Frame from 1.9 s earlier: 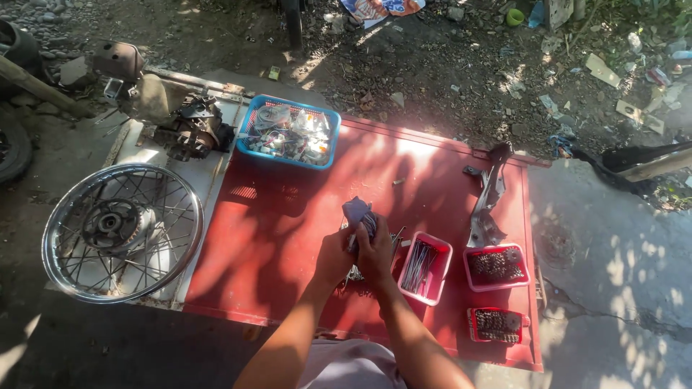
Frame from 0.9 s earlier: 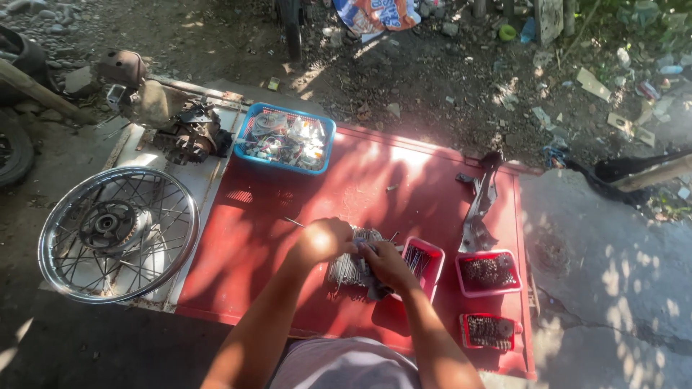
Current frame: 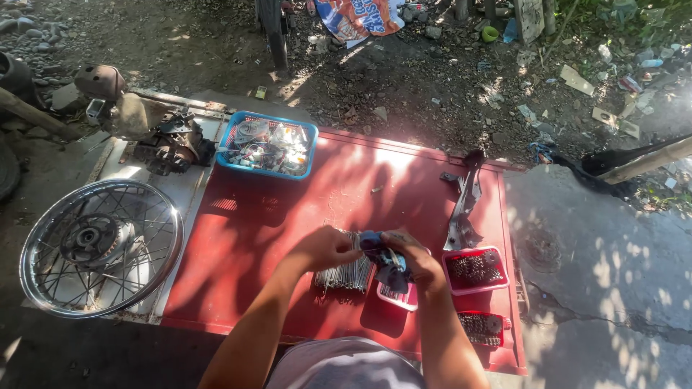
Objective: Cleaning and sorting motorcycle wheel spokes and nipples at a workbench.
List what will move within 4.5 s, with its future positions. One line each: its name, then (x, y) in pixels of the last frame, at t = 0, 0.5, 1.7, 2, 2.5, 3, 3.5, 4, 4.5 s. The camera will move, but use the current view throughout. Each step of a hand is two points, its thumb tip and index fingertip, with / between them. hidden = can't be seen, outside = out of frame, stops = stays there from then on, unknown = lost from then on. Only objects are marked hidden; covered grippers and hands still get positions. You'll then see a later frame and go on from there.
blue-grey cleaning rag: (386, 259) (387, 224) (365, 261) (371, 225) (359, 272) (376, 237) (371, 268) (398, 250) (410, 268)
thin metal wheel spoke: (359, 251) (378, 242) (361, 238) (357, 237) (360, 240) (363, 243) (374, 247) (384, 250) (380, 251)
left hand: (360, 253)/(338, 259) (377, 244)/(379, 260) (340, 225)/(326, 254) (357, 244)/(349, 253) (335, 229)/(333, 247) (362, 248)/(362, 263) (345, 232)/(325, 259) (369, 252)/(369, 256) (375, 251)/(370, 250)
right hand: (393, 258)/(381, 236) (385, 214)/(391, 232) (351, 250)/(356, 266) (363, 224)/(374, 240) (340, 254)/(344, 269) (381, 213)/(375, 234) (358, 262)/(364, 270) (409, 223)/(394, 230) (390, 252)/(398, 269)

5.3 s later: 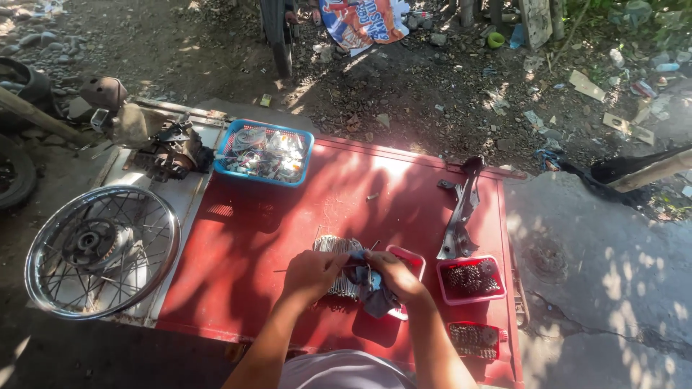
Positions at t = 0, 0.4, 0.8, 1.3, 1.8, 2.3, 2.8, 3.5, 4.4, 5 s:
blue-grey cleaning rag: (370, 283) (353, 295) (338, 244) (341, 278) (336, 261) (349, 262) (354, 257) (369, 261) (320, 269) (308, 283)
thin metal wheel spoke: (314, 265) (296, 260) (302, 257) (311, 253) hidden hidden hidden hidden hidden hidden
left hand: (346, 252)/(336, 272) (339, 269)/(327, 275) (329, 272)/(325, 257) (305, 251)/(298, 250) (302, 252)/(290, 267) (308, 259)/(300, 275) (302, 253)/(296, 267) (306, 252)/(301, 273) (305, 256)/(305, 246) (302, 242)/(297, 246)
right hand: (363, 255)/(358, 265) (349, 266)/(341, 276) (333, 241)/(337, 257) (351, 233)/(346, 245) (365, 246)/(350, 242) (377, 252)/(367, 249) (377, 245)/(365, 246) (385, 252)/(401, 243) (327, 251)/(321, 246) (302, 266)/(297, 263)

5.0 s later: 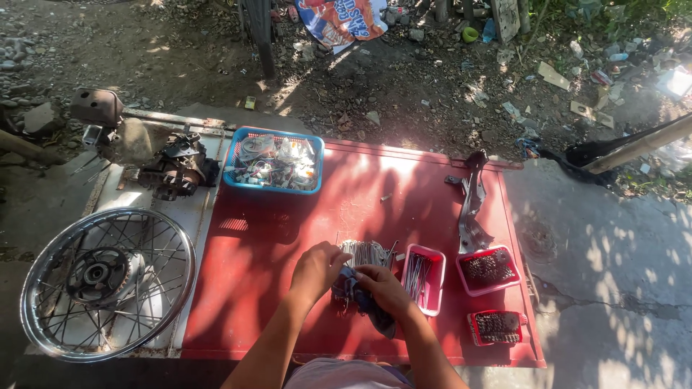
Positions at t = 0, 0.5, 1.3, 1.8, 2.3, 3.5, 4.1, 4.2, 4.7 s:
blue-grey cleaning rag: (362, 297) (355, 272) (352, 292) (375, 274) (402, 295) (414, 261) (419, 260) (441, 261) (443, 257)
thin metal wheel spoke: hidden hidden hidden hidden (401, 257) (439, 251) (438, 257) (427, 269) (431, 266)
left hand: (348, 256)/(339, 261) (343, 253)/(341, 268) (348, 267)/(347, 268) (364, 262)/(359, 276) (404, 281)/(400, 293) (415, 273)/(420, 290) (410, 276)/(410, 295) (403, 276)/(402, 298) (406, 272)/(404, 293)
right hand: (354, 281)/(345, 278) (359, 272)/(356, 250) (345, 277)/(341, 276) (372, 277)/(368, 259) (400, 261)/(399, 274) (426, 254)/(420, 246) (430, 249)/(421, 244) (457, 236)/(441, 239) (462, 237)/(445, 238)

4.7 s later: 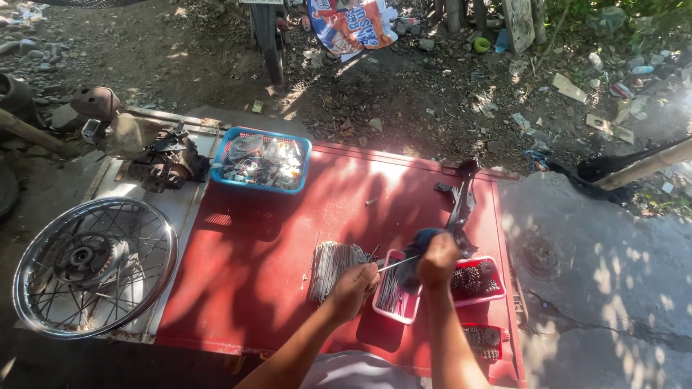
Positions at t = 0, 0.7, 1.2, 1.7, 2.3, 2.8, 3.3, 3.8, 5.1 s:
blue-grey cleaning rag: (417, 255) (433, 259) (364, 229) (366, 235) (391, 238) (386, 252) (348, 266) (357, 255) (405, 308)
thin metal wheel spoke: (401, 263) (411, 237) (396, 219) (393, 230) (389, 258) (370, 280) (375, 265) (402, 238) hidden
left hand: (373, 266)/(369, 287) (370, 258)/(377, 277) (372, 241)/(373, 269) (376, 252)/(378, 280) (364, 272)/(354, 288) (343, 295)/(333, 301) (342, 300)/(332, 303) (365, 273)/(366, 285) (368, 259)/(367, 246)
right hand: (438, 236)/(420, 236) (451, 240)/(443, 237) (381, 225)/(371, 233) (389, 239)/(376, 255) (430, 235)/(410, 226) (400, 252)/(390, 238) (336, 280)/(356, 267) (389, 258)/(371, 267) (399, 285)/(397, 279)

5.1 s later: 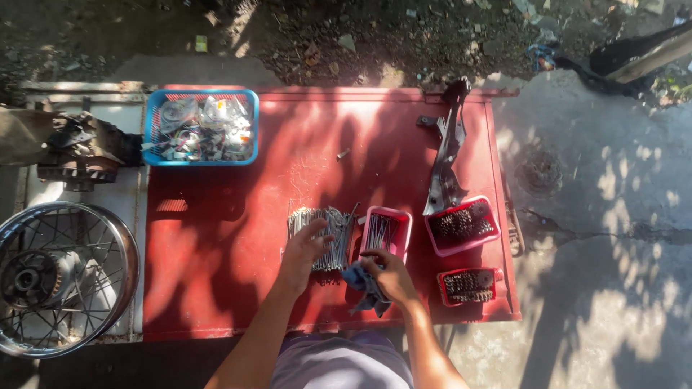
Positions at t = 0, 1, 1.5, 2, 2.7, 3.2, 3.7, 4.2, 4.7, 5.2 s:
blue-grey cleaning rag: (367, 287) (390, 261) (351, 256) (317, 254) (301, 251) (300, 250) (340, 232) (332, 239) (331, 276) (316, 231)
thin metal wheel spoke: hidden (379, 247) hidden hidden hidden (303, 222) (314, 231) (331, 226) (280, 258) (309, 250)
left hand: (322, 240)/(322, 222) (368, 234)/(372, 233) (344, 235)/(348, 238) (305, 241)/(311, 239) (294, 222)/(296, 223) (294, 219)/(301, 223) (303, 225)/(305, 234) (322, 249)/(327, 263) (300, 268)/(303, 266) (309, 259)/(311, 261)
right hand: (359, 264)/(358, 255) (383, 240)/(388, 246) (348, 230)/(353, 227) (320, 244)/(314, 238) (301, 232)/(305, 226) (302, 232)/(304, 229) (350, 214)/(346, 217) (335, 232)/(339, 232) (322, 265)/(316, 257) (319, 234)/(322, 226)

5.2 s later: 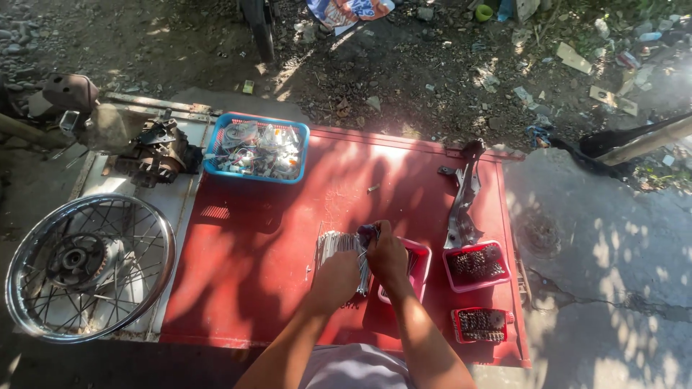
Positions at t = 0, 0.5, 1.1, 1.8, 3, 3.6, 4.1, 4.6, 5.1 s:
blue-grey cleaning rag: (370, 236) (379, 233) (368, 253) (371, 263) (389, 247) (397, 232) (394, 233) (400, 242) (397, 224)
thin metal wheel spoke: (361, 253) (369, 253) (357, 248) (343, 241) (369, 247) (384, 243) (373, 248) (373, 249) (377, 245)
left hand: (361, 261)/(359, 266) (370, 260)/(364, 249) (354, 266)/(350, 271) (336, 245)/(335, 260) (361, 256)/(357, 251) (367, 260)/(368, 266) (360, 254)/(355, 260) (360, 258)/(359, 262) (359, 252)/(356, 260)
right hand: (373, 238)/(375, 232) (391, 229)/(389, 220) (369, 256)/(368, 246) (368, 261)/(364, 252) (387, 236)/(383, 230) (403, 227)/(403, 219) (393, 237)/(400, 228) (403, 233)/(401, 224) (396, 226)/(403, 220)

